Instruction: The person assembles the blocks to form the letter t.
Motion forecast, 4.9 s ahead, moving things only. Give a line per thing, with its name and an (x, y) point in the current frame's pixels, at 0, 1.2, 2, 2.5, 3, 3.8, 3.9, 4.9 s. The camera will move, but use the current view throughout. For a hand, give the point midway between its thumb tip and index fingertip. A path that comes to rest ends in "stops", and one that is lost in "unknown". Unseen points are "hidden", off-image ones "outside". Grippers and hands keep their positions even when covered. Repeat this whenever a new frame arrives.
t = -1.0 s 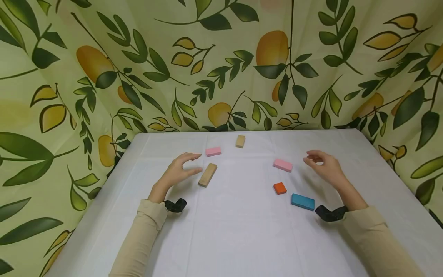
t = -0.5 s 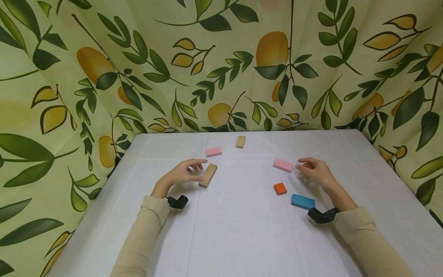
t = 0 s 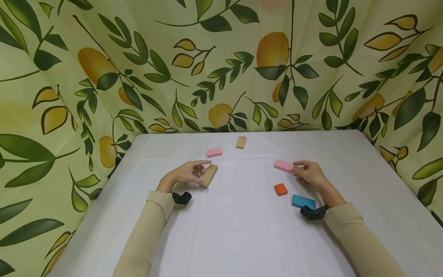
long wooden block: (208, 176) (209, 176) (212, 175) (216, 175) (224, 175) (235, 177) (237, 178) (244, 179)
left hand: (210, 175) (208, 178) (212, 176) (217, 176) (226, 177) (237, 179) (239, 179) (246, 181)

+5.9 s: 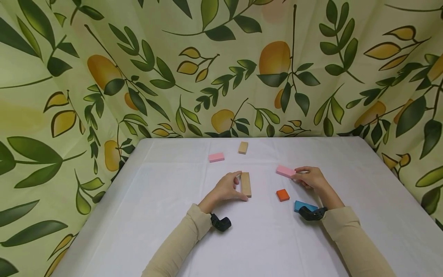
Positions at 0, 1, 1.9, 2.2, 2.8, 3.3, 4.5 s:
pink block: (286, 172) (286, 172) (284, 170) (281, 170) (276, 168) (271, 169) (261, 168)
left hand: (248, 187) (249, 196) stops
right hand: (298, 175) (297, 175) (295, 173) (291, 173) (286, 170) (280, 170) (270, 169)

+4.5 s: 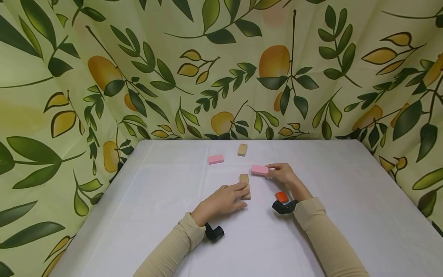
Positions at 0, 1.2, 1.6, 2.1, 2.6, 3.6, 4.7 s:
right hand: (269, 171) (262, 172) (261, 172) (261, 172) (263, 171) (260, 172) (253, 181)

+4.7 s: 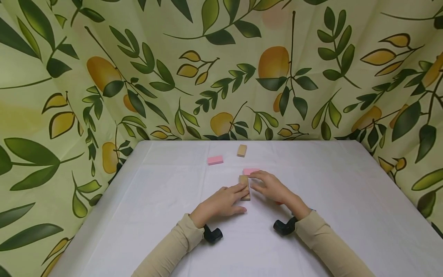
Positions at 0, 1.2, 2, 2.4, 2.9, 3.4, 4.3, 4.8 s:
left hand: (250, 201) (230, 184) (216, 171) (213, 167) (212, 162) stops

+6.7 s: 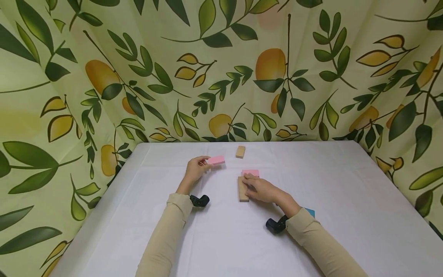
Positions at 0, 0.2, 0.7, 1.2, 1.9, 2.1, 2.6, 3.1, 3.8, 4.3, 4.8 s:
pink block: (216, 161) (217, 161) (224, 166) (231, 169) (234, 171) stops
left hand: (213, 163) (215, 164) (221, 168) (228, 170) (231, 174) (231, 174) (231, 175) (232, 175) (232, 175) (232, 175) (231, 170)

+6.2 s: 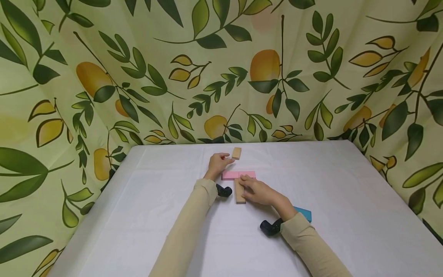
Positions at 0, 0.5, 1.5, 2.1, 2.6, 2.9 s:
left hand: (234, 158) (237, 157) (238, 158) (239, 159) (240, 165) (239, 167)

